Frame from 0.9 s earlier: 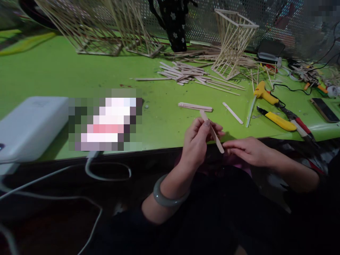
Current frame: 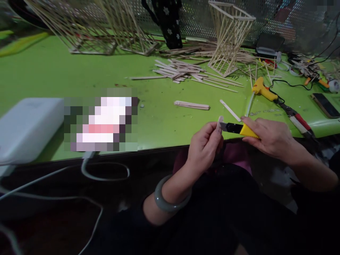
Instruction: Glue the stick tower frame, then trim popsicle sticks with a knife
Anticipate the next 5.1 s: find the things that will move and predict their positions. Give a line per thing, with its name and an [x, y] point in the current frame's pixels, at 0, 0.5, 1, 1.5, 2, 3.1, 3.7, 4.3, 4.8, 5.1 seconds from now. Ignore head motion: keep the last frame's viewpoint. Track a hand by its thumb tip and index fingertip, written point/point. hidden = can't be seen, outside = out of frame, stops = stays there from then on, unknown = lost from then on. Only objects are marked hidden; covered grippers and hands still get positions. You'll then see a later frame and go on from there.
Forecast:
yellow and black utility knife: [248, 130] [250, 128] [251, 128] [271, 118] [252, 134] [273, 115] stops
wooden popsicle stick: [219, 126] [221, 127] [222, 128] [221, 132] [223, 134] [229, 136] [226, 137] [226, 128] [218, 121] [215, 117]
left hand: [224, 126]/[226, 131] [225, 128]/[228, 132] [226, 130]/[228, 134] [226, 135]/[228, 140] [226, 135]/[228, 141] [231, 138]/[234, 144] [229, 138]/[230, 146] [214, 137]/[215, 146] [201, 127]/[203, 135] [193, 124]/[195, 132]
right hand: [243, 139]/[239, 120] [247, 134]/[241, 115] [247, 134]/[243, 117] [264, 124]/[261, 106] [247, 141]/[244, 122] [240, 131]/[236, 124] [235, 129]/[238, 133] [235, 117]/[234, 119] [239, 117]/[231, 117] [239, 110]/[231, 105]

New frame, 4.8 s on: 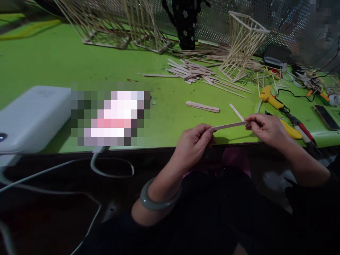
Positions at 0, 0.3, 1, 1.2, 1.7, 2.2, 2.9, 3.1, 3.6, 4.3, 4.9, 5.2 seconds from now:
wooden popsicle stick: [229, 125] [227, 121] [210, 101] [203, 103] [203, 104] [202, 104] [204, 97] [203, 96] [197, 102] [198, 111] stops
wooden popsicle stick: [202, 107] [202, 107] [202, 107] [202, 107] [202, 107] [201, 105] [202, 99] [202, 97] [196, 102] [197, 112] stops
left hand: [214, 130]/[215, 137] [207, 126]/[208, 134] [207, 127]/[204, 135] [207, 127]/[205, 135] [207, 128]/[205, 136] [208, 128]/[206, 137] [208, 128]/[206, 136] [208, 127]/[206, 136] [208, 128]/[207, 136] [207, 127]/[206, 135] [207, 127]/[205, 134] [207, 125]/[206, 130]
right hand: [250, 123]/[242, 122] [250, 116]/[243, 110] [221, 100]/[222, 102] [212, 104]/[213, 105] [213, 98]/[213, 100] [209, 107]/[212, 108] [211, 102]/[207, 103] [210, 101]/[209, 101] [206, 105]/[205, 104] [209, 100]/[207, 100] [242, 118]/[243, 119] [240, 119]/[236, 113]

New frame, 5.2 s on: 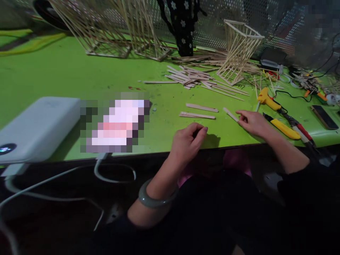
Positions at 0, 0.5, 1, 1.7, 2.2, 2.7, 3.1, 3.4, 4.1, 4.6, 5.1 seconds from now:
yellow and black utility knife: [282, 127] [282, 127] [280, 123] [244, 121] [269, 98] [244, 117] [244, 123] [248, 112] [244, 118] [258, 104] [244, 119]
wooden popsicle stick: [233, 117] [229, 127] [231, 117] [228, 119] [227, 121] [228, 118] [227, 117] [228, 120] stops
left hand: [206, 129]/[206, 134] [222, 112]/[223, 113] [226, 114]/[227, 119] [227, 121]/[229, 124] [229, 122]/[231, 122] [228, 122]/[230, 124] [227, 121]/[229, 125] [228, 123]/[231, 124] [227, 121]/[228, 125] [227, 121]/[230, 120] [227, 120]/[228, 126]
right hand: [239, 121]/[234, 115] [233, 131]/[230, 131] [272, 123]/[271, 115] [235, 123]/[238, 115] [255, 100]/[258, 97] [237, 118]/[240, 112] [235, 126]/[237, 119] [241, 116]/[243, 110] [236, 122]/[239, 115] [249, 108]/[250, 102] [236, 122]/[240, 115]

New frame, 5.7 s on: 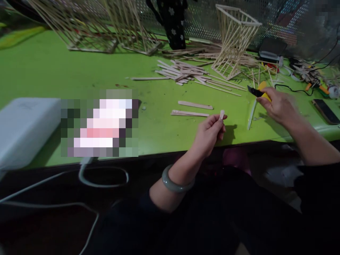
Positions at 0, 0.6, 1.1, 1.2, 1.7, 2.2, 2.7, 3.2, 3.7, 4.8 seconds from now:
yellow and black utility knife: [267, 97] [240, 117] [250, 107] [244, 109] [234, 109] [240, 100] [243, 121] [239, 117] [254, 109] [246, 111]
wooden popsicle stick: [221, 118] [219, 120] [221, 120] [221, 121] [223, 122] [223, 120] [220, 120] [218, 120] [215, 131] [230, 127]
left hand: [222, 121]/[225, 121] [223, 121]/[223, 126] [223, 121]/[226, 121] [223, 121]/[226, 122] [228, 122]/[227, 126] [227, 120]/[228, 124] [225, 119]/[223, 121] [223, 119]/[221, 122] [217, 114]/[222, 119] [236, 129]/[235, 132]
right hand: [255, 102]/[255, 95] [233, 118]/[237, 111] [234, 112]/[235, 107] [228, 114]/[229, 109] [224, 116]/[219, 110] [225, 106]/[227, 101] [231, 124]/[236, 116] [230, 117]/[238, 110] [238, 116]/[239, 111] [234, 114]/[233, 110]

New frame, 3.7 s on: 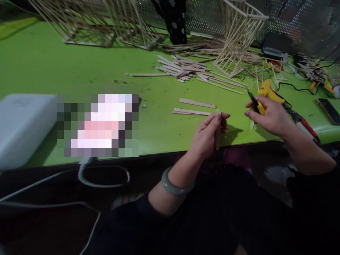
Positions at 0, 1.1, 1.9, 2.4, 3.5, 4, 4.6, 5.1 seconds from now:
yellow and black utility knife: [260, 107] [252, 109] [250, 112] [247, 117] [271, 93] [247, 117] [265, 102] [245, 106]
wooden popsicle stick: [218, 130] [235, 126] [225, 118] [225, 118] [227, 121] [227, 119] [229, 120] [231, 123]
left hand: [222, 112]/[226, 117] [240, 128]/[239, 131] [229, 121]/[232, 122] [227, 120]/[231, 121] [231, 122]/[234, 124] [230, 119]/[232, 125] [232, 123]/[234, 125] [235, 125]/[237, 128]
right hand: [242, 115]/[244, 109] [239, 112]/[237, 108] [247, 114]/[245, 108] [248, 120]/[244, 115] [266, 100]/[265, 93] [248, 118]/[244, 116] [257, 103]/[256, 98] [232, 113]/[227, 108]

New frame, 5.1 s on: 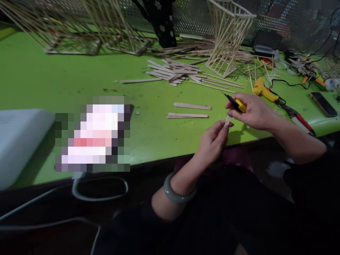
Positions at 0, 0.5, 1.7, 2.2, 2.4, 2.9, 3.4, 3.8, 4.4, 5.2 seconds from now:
yellow and black utility knife: [240, 106] [244, 97] [258, 106] [252, 99] [257, 101] [266, 97] [244, 138] [241, 123] [240, 115] [243, 114]
wooden popsicle stick: [227, 123] [224, 122] [226, 121] [228, 125] [225, 121] [240, 116] [219, 126] [219, 122] stops
left hand: [232, 125]/[233, 128] [229, 124]/[231, 125] [228, 125]/[230, 128] [229, 124]/[230, 129] [229, 123]/[230, 128] [233, 126]/[232, 133] [217, 115]/[214, 122] [223, 119]/[223, 124] [226, 119]/[225, 126] [226, 121]/[227, 126]
right hand: [227, 113]/[222, 108] [241, 103]/[234, 95] [254, 110]/[250, 103] [252, 106]/[249, 102] [246, 105]/[247, 102] [246, 105]/[248, 106] [234, 143]/[240, 144] [243, 123]/[239, 121] [242, 113]/[237, 113] [243, 115]/[238, 114]

